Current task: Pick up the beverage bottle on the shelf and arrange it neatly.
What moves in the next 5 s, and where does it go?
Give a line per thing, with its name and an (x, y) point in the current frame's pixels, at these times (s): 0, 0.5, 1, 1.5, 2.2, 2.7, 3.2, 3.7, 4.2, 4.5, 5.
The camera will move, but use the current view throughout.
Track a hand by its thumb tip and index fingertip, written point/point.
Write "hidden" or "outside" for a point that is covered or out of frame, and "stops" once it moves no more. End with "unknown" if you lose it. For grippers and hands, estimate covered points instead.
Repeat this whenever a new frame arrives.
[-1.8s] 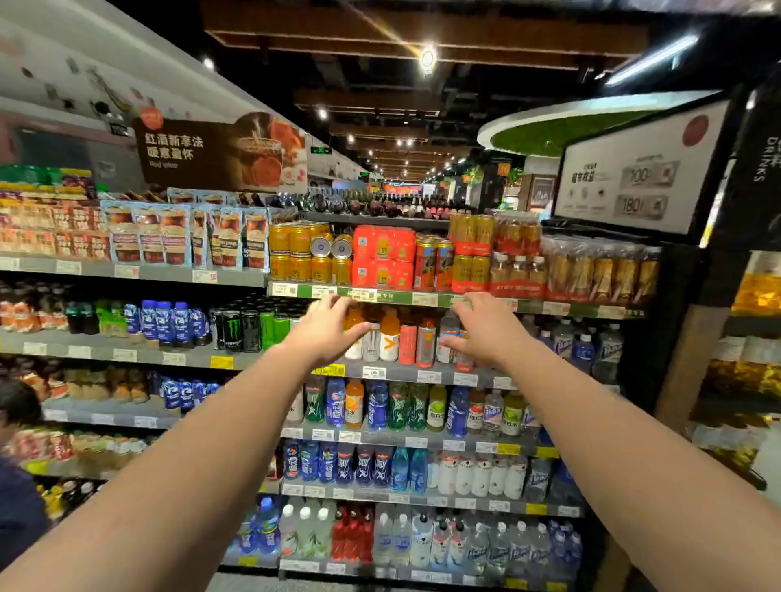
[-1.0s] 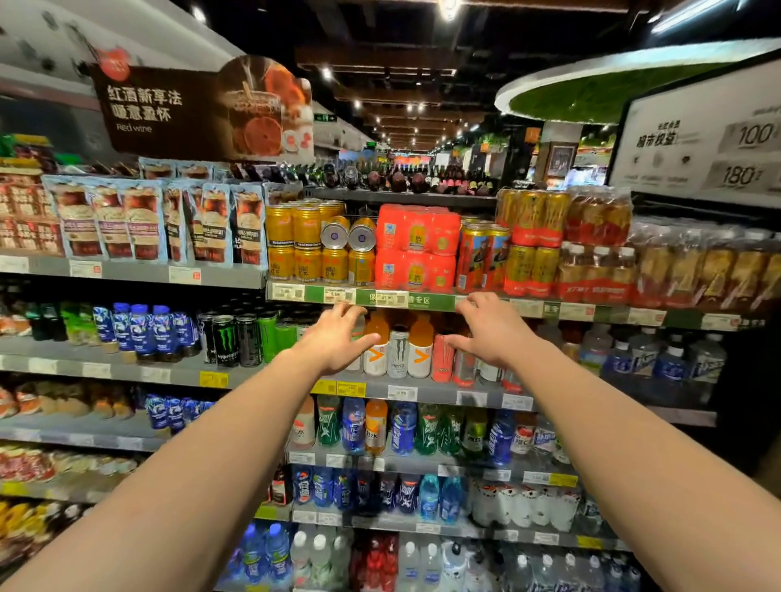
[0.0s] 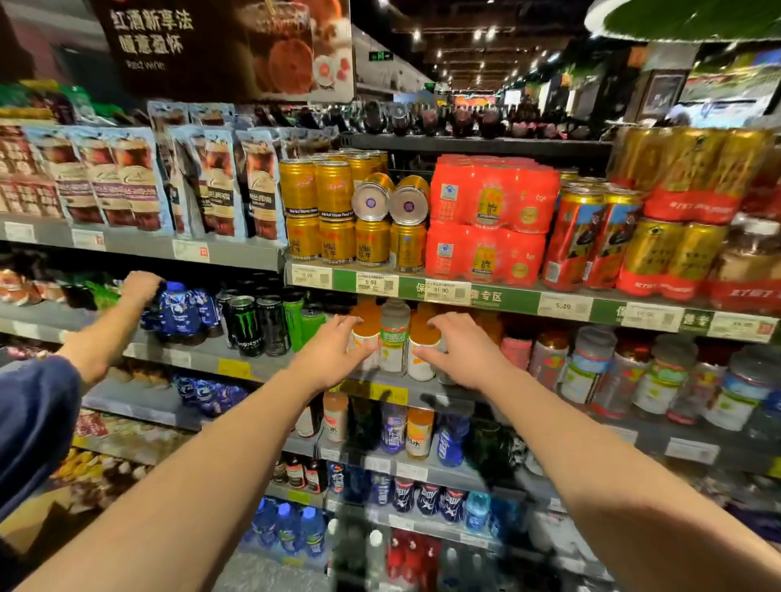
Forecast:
orange drink bottle: (365, 332) (365, 332) (365, 332) (365, 331) (363, 333) (346, 348) (309, 361) (292, 359) (311, 358) (345, 366) (431, 360)
white Monster can: (451, 352) (451, 352) (451, 352) (451, 352) (450, 352) (447, 351) (373, 338) (356, 336) stops
left hand: (377, 340)/(361, 319) (310, 360)/(302, 342) (333, 353)/(324, 335) (366, 321)/(351, 317) (378, 338)/(360, 319) (360, 349)/(340, 331) (314, 357)/(294, 349) (295, 352)/(276, 340) (308, 352)/(294, 332) (346, 364)/(346, 338) (424, 362)/(417, 333)
right hand: (415, 346)/(429, 320) (339, 361)/(359, 346) (364, 350)/(382, 344) (405, 347)/(420, 341) (443, 352)/(452, 343) (431, 356)/(446, 345) (353, 345)/(372, 328) (345, 333)/(369, 321) (348, 329)/(370, 316) (328, 348)/(340, 332) (413, 351)/(435, 337)

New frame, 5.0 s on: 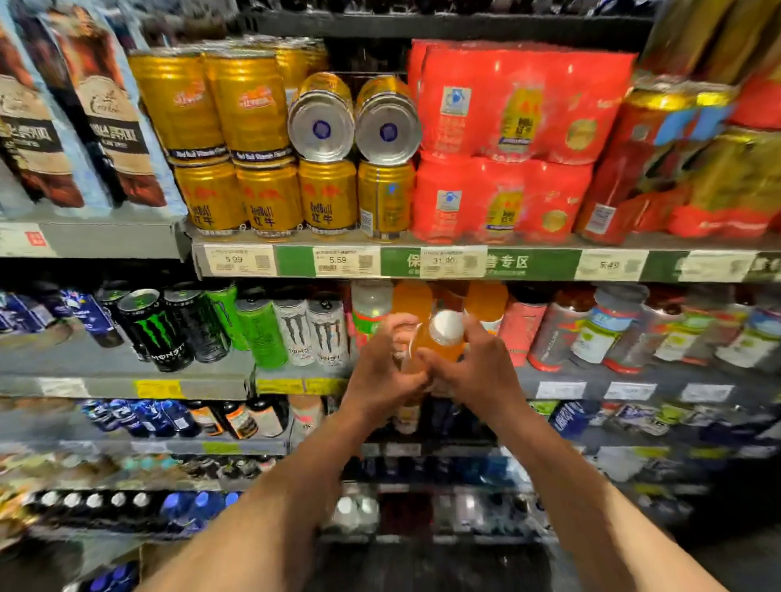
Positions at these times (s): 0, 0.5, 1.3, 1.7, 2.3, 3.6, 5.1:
orange drink bottle: (437, 352) (455, 326) stops
clear bottle with green label: (371, 312) (371, 312) (372, 313) (373, 310) (374, 342) (288, 387) (496, 358)
pink Monster can: (521, 330) (521, 330) (521, 330) (521, 328) (519, 326) (368, 325) (358, 330)
left hand: (434, 362)/(420, 323) (384, 356)/(379, 335) (389, 320)/(344, 292) (395, 305)/(349, 298) (405, 348)/(356, 329) (298, 394)/(258, 374) (522, 368)/(484, 340)
right hand: (418, 350)/(442, 323) (442, 306)/(467, 304) (464, 333)/(481, 318) (506, 344)/(527, 331) (517, 333)/(536, 320) (344, 321)/(371, 299) (568, 334)/(592, 314)

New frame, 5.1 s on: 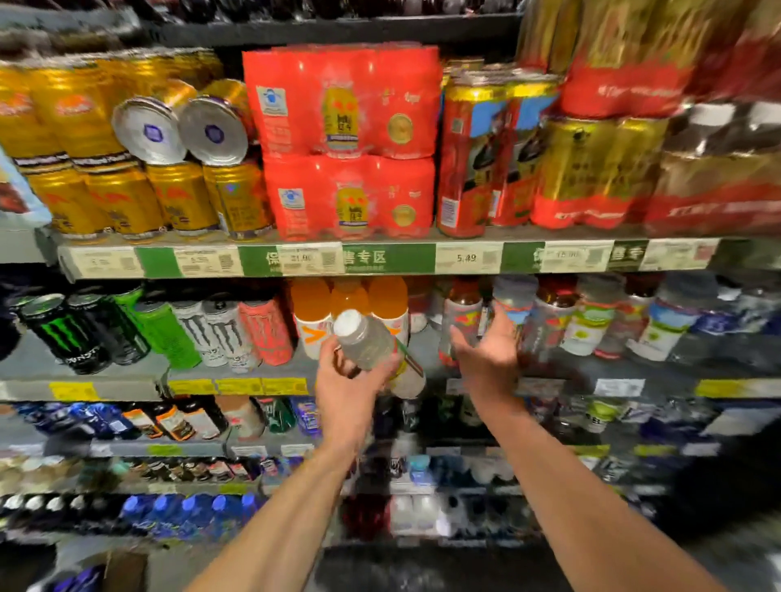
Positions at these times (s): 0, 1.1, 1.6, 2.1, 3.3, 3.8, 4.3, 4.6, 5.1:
clear bottle with green label: (379, 354) (428, 319) stops
red-capped Red Bull bottle: (461, 320) (502, 326) (582, 348) (678, 377) outside (764, 343) (693, 317) (672, 320) (674, 314)
clear bottle with light blue label: (669, 320) (669, 320) (669, 320) (669, 320) (693, 311) (646, 346) (568, 349) (555, 346) (540, 357)
left hand: (394, 363)/(360, 336) (450, 314)/(424, 305) (452, 308)/(406, 306) (590, 335)/(565, 326) (745, 319)/(709, 295) (692, 343)/(632, 330) (599, 347)/(547, 328) (582, 344)/(540, 325) (564, 350)/(519, 343)
right hand: (453, 329)/(487, 309) (476, 327)/(519, 302) (559, 357)/(597, 333) (660, 384)/(701, 365) (774, 386)/outside (742, 350)/(773, 329) (668, 325)/(704, 299) (653, 321)/(686, 303) (643, 334)/(666, 317)

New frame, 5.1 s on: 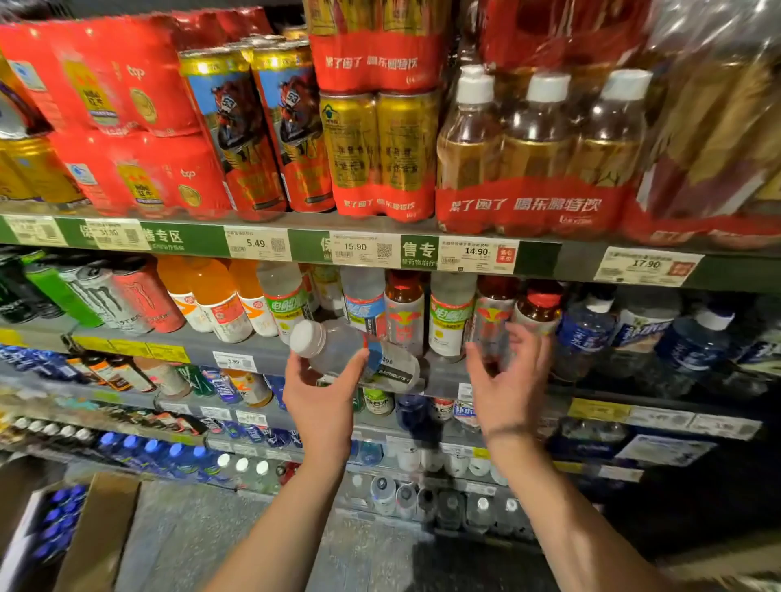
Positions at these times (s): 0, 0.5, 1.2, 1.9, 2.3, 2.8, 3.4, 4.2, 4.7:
clear bottle with light blue label: (356, 355) (310, 337) (326, 301) stops
red-capped Red Bull bottle: (405, 311) (405, 311) (399, 319) (458, 342) (525, 372) (518, 360) (444, 329) stops
clear bottle with green label: (450, 315) (450, 315) (450, 315) (450, 315) (448, 305) (428, 318) (326, 334) (210, 324) (222, 325)
clear bottle with light blue label: (365, 303) (365, 303) (365, 303) (365, 303) (365, 303) (365, 303) (365, 303) (365, 308) (377, 314)
left hand: (361, 350)/(324, 338) (319, 332)/(274, 320) (332, 304)/(304, 283) (391, 322)/(374, 307) (469, 319)/(436, 301) (460, 333)/(418, 310) (356, 348)/(302, 311) (227, 340)/(197, 316) (238, 338)/(209, 310)
right hand: (470, 343)/(505, 327) (381, 317)/(417, 288) (370, 325)/(405, 303) (427, 343)/(464, 330) (513, 381)/(543, 362) (501, 372)/(537, 342) (431, 318)/(453, 317) (337, 319)/(371, 304) (351, 321)/(372, 309)

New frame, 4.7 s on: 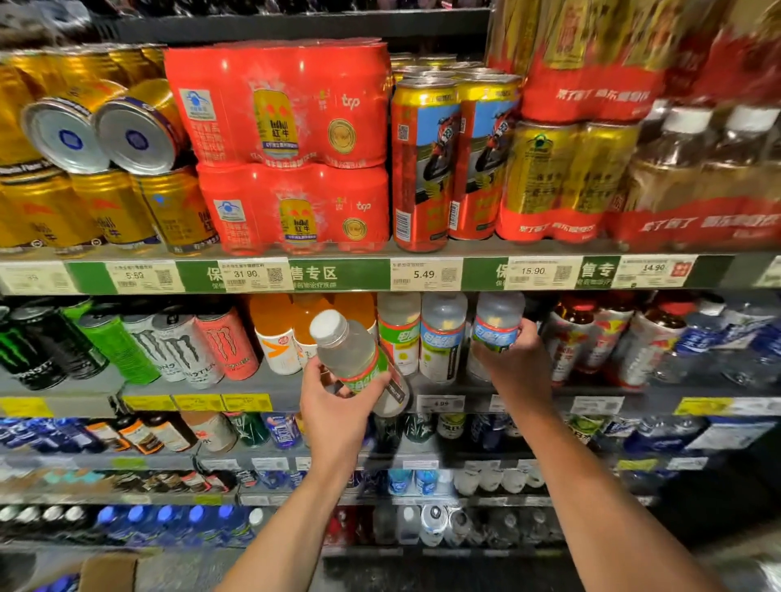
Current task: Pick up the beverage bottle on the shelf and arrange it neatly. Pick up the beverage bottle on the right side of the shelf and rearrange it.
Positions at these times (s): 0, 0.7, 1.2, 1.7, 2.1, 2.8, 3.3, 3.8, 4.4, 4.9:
clear bottle with green label: (399, 332) (399, 332) (399, 332) (399, 332) (401, 329) (440, 332) (442, 336) stops
clear bottle with light blue label: (442, 337) (442, 337) (446, 331) (478, 333) (484, 331) stops
clear bottle with green label: (359, 363) (387, 366) (350, 362) (329, 352) (319, 347) (391, 329) (397, 329) (395, 336) stops
clear bottle with light blue label: (494, 334) (522, 331) stops
left hand: (387, 374)/(342, 347) (414, 373)/(362, 354) (376, 373)/(334, 352) (355, 372)/(323, 344) (343, 365)/(309, 333) (411, 343)/(390, 324) (419, 341)/(383, 314) (419, 339)/(372, 313) (493, 384)/(474, 362) (580, 366)/(562, 356)
right hand: (476, 344)/(499, 331) (504, 353)/(542, 329) (423, 347)/(454, 327) (453, 341)/(501, 336) (384, 342)/(423, 320) (416, 347)/(460, 320) (418, 351)/(461, 330) (443, 366)/(455, 361) (509, 397)/(519, 397) (637, 380)/(652, 364)

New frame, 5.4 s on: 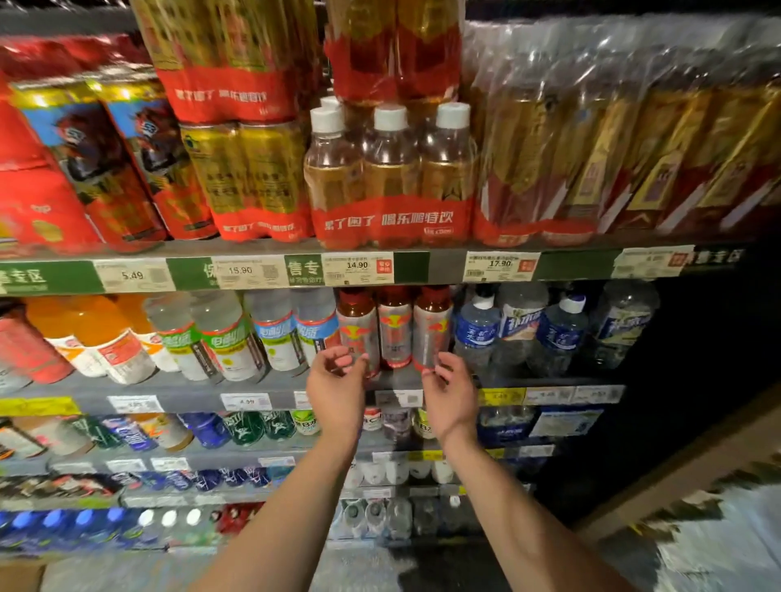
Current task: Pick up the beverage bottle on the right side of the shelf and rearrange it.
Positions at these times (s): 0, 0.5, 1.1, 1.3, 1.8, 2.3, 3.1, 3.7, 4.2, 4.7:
small bottle with dark blue label: (476, 330) (476, 330) (483, 327) (482, 327) (471, 337) (476, 338) (558, 318) stops
large cloudy sports drink bottle: (520, 321) (520, 321) (520, 321) (522, 312) (516, 329) (547, 371) (643, 401) (696, 437) (723, 443) (682, 417)
large cloudy sports drink bottle: (624, 322) (624, 322) (624, 322) (624, 322) (624, 322) (624, 322) (624, 322) (639, 310) (635, 317) (573, 340)
left hand: (364, 358)/(351, 355) (455, 371)/(440, 356) (505, 342)/(470, 321) (504, 341)/(463, 318) (493, 353)/(454, 337) (493, 364)/(464, 332) (601, 339)/(567, 309) (666, 330)/(628, 309) (679, 336)/(627, 305) (629, 360)/(555, 318)
right hand: (423, 371)/(434, 358) (512, 369)/(516, 368) (529, 314)/(567, 300) (505, 310)/(547, 312) (495, 342)/(534, 311) (517, 378)/(570, 350) (614, 406)/(668, 388) (670, 442)/(721, 415) (688, 452)/(752, 424) (651, 427)/(714, 404)

